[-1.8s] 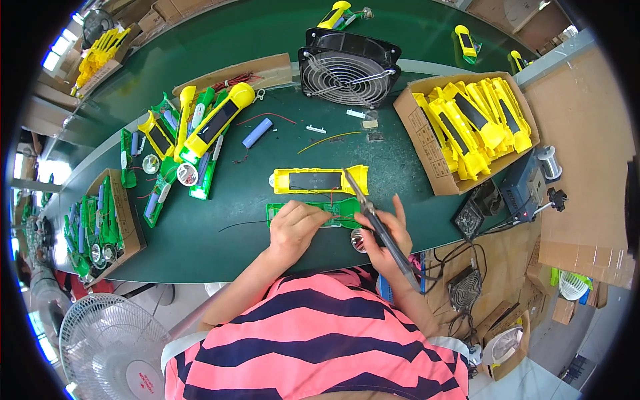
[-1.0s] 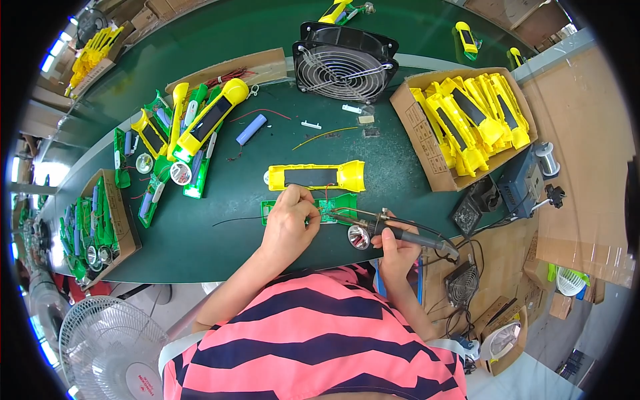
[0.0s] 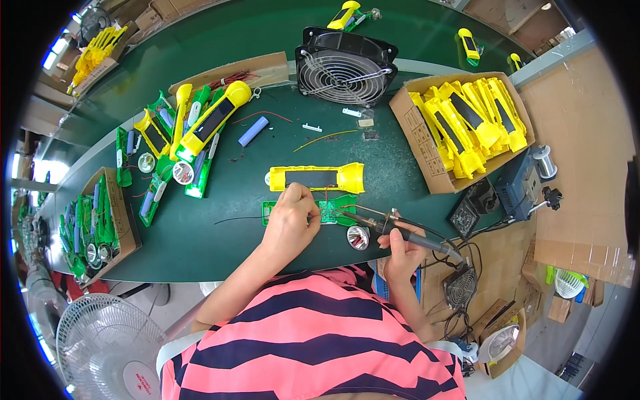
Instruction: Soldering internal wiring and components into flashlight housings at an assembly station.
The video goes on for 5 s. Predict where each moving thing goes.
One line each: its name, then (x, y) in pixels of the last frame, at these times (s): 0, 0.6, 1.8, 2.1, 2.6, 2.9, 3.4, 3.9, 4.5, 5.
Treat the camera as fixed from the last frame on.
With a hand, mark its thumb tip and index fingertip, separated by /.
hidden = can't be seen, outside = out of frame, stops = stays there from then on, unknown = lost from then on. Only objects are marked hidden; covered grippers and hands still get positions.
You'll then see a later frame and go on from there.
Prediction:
soldering iron: (402, 233) (401, 234) (396, 227) (399, 227) (411, 229) (413, 229) (418, 228) (410, 227) (418, 229) (433, 234)
green flashlight shell with battery and reflector: (324, 210) (324, 210) (324, 210) (324, 210) (324, 210) (324, 210) (324, 210) (308, 212) stops
small white plastic switch piece: (312, 127) (312, 127) (312, 127) (312, 127) (312, 127) (310, 127) (274, 158) (268, 208) hidden hidden
left hand: (313, 216)/(310, 215) (267, 225)/(255, 232) (311, 230)/(319, 222) (311, 229)/(318, 221) (309, 217)/(314, 211) (304, 133)/(306, 123) (267, 162)/(263, 154) (265, 211)/(261, 206) (266, 215)/(262, 203) (273, 172)/(277, 156)
right hand: (390, 232)/(397, 222) (387, 232)/(393, 223) (380, 226)/(387, 217) (388, 226)/(391, 217) (399, 227)/(402, 217) (400, 228)/(404, 218) (405, 227)/(409, 217) (401, 227)/(405, 217) (408, 228)/(412, 218) (420, 231)/(425, 221)

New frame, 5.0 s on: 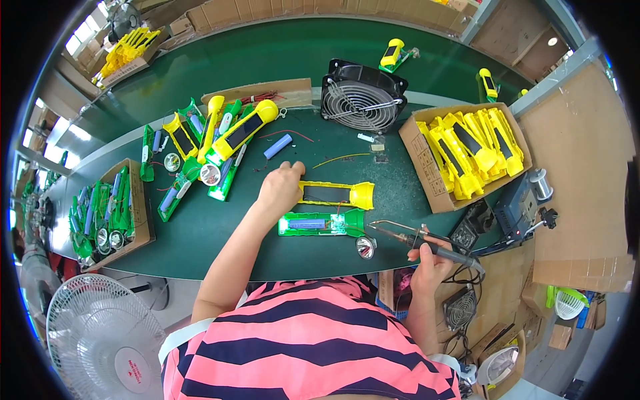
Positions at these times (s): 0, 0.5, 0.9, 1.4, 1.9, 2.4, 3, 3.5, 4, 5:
soldering iron: (434, 248) (498, 206) (502, 175) (500, 170) (445, 225) (400, 232) (373, 241) (369, 218) (366, 220) (382, 231)
yellow flashlight shell with solar panel: (330, 194) (325, 205) (297, 35) (301, 54) stops
green flashlight shell with battery and reflector: (321, 224) (337, 221) (311, 44) (309, 61) stops
yellow flashlight shell with solar panel: hidden hidden hidden hidden (396, 198) (367, 202) (329, 220) stops
green flashlight shell with battery and reflector: (177, 192) (177, 192) (177, 192) (177, 192) (201, 186) (307, 238) (312, 250) stops
left hand: (293, 186)/(297, 172) (301, 228)/(293, 214) (295, 60)/(283, 49) (207, 115)/(188, 122) (197, 213)/(179, 190) (313, 252)/(306, 208) (294, 213)/(296, 210) (293, 216)/(298, 214) stops
right hand: (423, 244)/(427, 237) (488, 202)/(497, 194) (483, 174)/(496, 149) (491, 169)/(496, 144) (423, 224)/(430, 201) (389, 234)/(396, 217) (361, 243)/(365, 227) (359, 218)/(358, 214) (355, 220)/(355, 215) (365, 245)/(373, 222)

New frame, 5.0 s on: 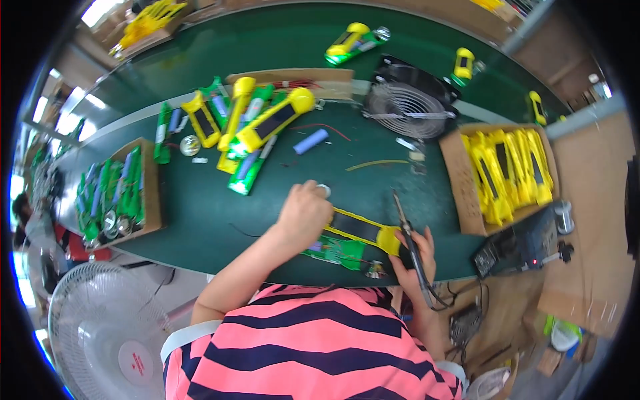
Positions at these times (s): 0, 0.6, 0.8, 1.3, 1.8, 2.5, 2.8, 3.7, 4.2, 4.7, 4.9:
soldering iron: (411, 245) (409, 246) (399, 242) (429, 243) (417, 238) (384, 255) (380, 254) (404, 265) (413, 270) stops
yellow flashlight shell with solar panel: (358, 229) (357, 228) (349, 224) (353, 226) (353, 226) (353, 226) (350, 223) (352, 212) stops
green flashlight shell with battery and reflector: (330, 249) (330, 249) (330, 249) (330, 249) (330, 249) (330, 249) (340, 251) (346, 239) stops
left hand: (322, 218)/(321, 217) (339, 251)/(349, 241) (347, 238)/(352, 233) (344, 234)/(347, 233) (348, 231)/(348, 231) (349, 230)/(349, 229) (348, 235)/(349, 225) (334, 242)/(338, 232) (338, 245)/(338, 241) stops
right hand: (391, 257)/(403, 235) (388, 253)/(404, 231) (379, 248)/(395, 225) (419, 245)/(424, 233) (404, 240)/(407, 231) (361, 273)/(382, 242) (356, 271)/(378, 240) (389, 268)/(393, 258) (402, 266)/(408, 257) (391, 267)/(398, 258) (392, 266)/(400, 255)

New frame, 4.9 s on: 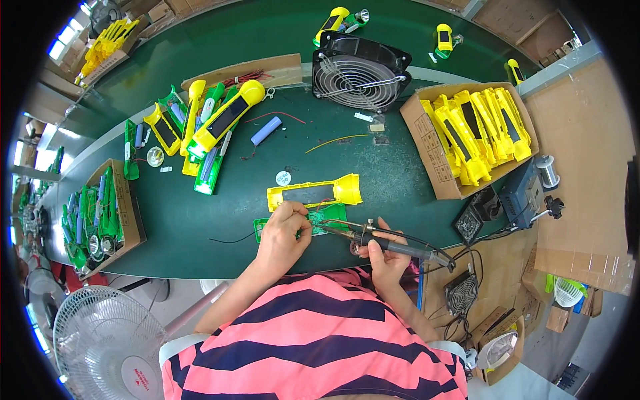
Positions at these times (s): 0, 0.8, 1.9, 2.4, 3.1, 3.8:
soldering iron: (385, 243) (388, 235) (397, 241) (392, 229) (387, 227) (411, 229)
right hand: (366, 244)/(373, 232) (365, 230)/(372, 221) (377, 238)/(381, 229) (378, 229)/(381, 220) (372, 229)/(374, 220) (401, 227)/(401, 218)

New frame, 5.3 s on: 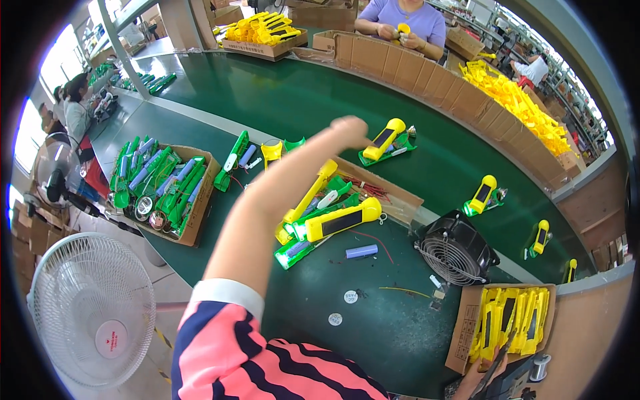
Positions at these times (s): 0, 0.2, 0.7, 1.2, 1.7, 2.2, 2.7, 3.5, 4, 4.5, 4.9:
soldering iron: (497, 360) (489, 370) (491, 391) (412, 360) (402, 363) (399, 365) (395, 363) (397, 372) (393, 356) stops
yellow flashlight shell with solar panel: hidden hidden (481, 349) (391, 330) (387, 332) (385, 332) (374, 332) (360, 342) stops
green flashlight shell with battery and reflector: (232, 161) (232, 161) (223, 147) (330, 342) (360, 362) (361, 372) stops
left hand: (363, 148)/(351, 133) (255, 139)/(254, 126) (230, 128)/(225, 104) (312, 326)/(311, 311) (314, 359)/(337, 343) (357, 375)/(361, 372) (355, 358)/(359, 356) (329, 352)/(346, 350) (334, 320)/(337, 321) stops
right hand: (483, 359)/(504, 353) (483, 359)/(503, 350) (479, 379)/(492, 372) (402, 356)/(415, 349) (391, 361)/(407, 353) (393, 360)/(404, 354) (387, 360)/(401, 353) (383, 366)/(392, 358) (383, 352)/(386, 346) (381, 350)/(383, 346) (378, 349)/(381, 345)

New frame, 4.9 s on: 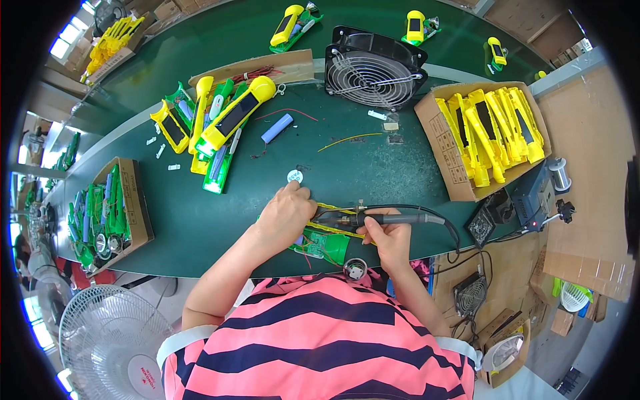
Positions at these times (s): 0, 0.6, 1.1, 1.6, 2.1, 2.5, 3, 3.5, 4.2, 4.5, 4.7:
soldering iron: (380, 218) (405, 234) (398, 230) (397, 230) (398, 230) (383, 223) (411, 225) (400, 222) (356, 238) (363, 231) (375, 212)
yellow flashlight shell with solar panel: (336, 220) (340, 221) (341, 221) (341, 221) (344, 221) (324, 213) (328, 213) (328, 213) (328, 213) (325, 206) (326, 191)
green flashlight shell with battery and reflector: (316, 244) (316, 244) (316, 244) (316, 244) (316, 244) (316, 244) (316, 244) (316, 244) (316, 244) (340, 240) (330, 225)
left hand: (304, 215)/(304, 215) (303, 213)/(304, 214) (301, 214)/(304, 215) (302, 214)/(302, 214) (330, 240)/(336, 234) (333, 232)/(337, 227) (322, 221)/(326, 219) (323, 219)/(326, 218) (323, 221)/(325, 219) (315, 236)/(319, 224) (319, 247)/(326, 236)
right hand: (364, 219)/(365, 214) (393, 237)/(402, 223) (377, 250)/(388, 221) (379, 247)/(395, 219) (379, 246)/(394, 220) (365, 239)/(371, 210) (398, 228)/(400, 216) (385, 225)/(386, 217) (335, 268)/(357, 220) (343, 257)/(361, 215) (357, 240)/(363, 196)

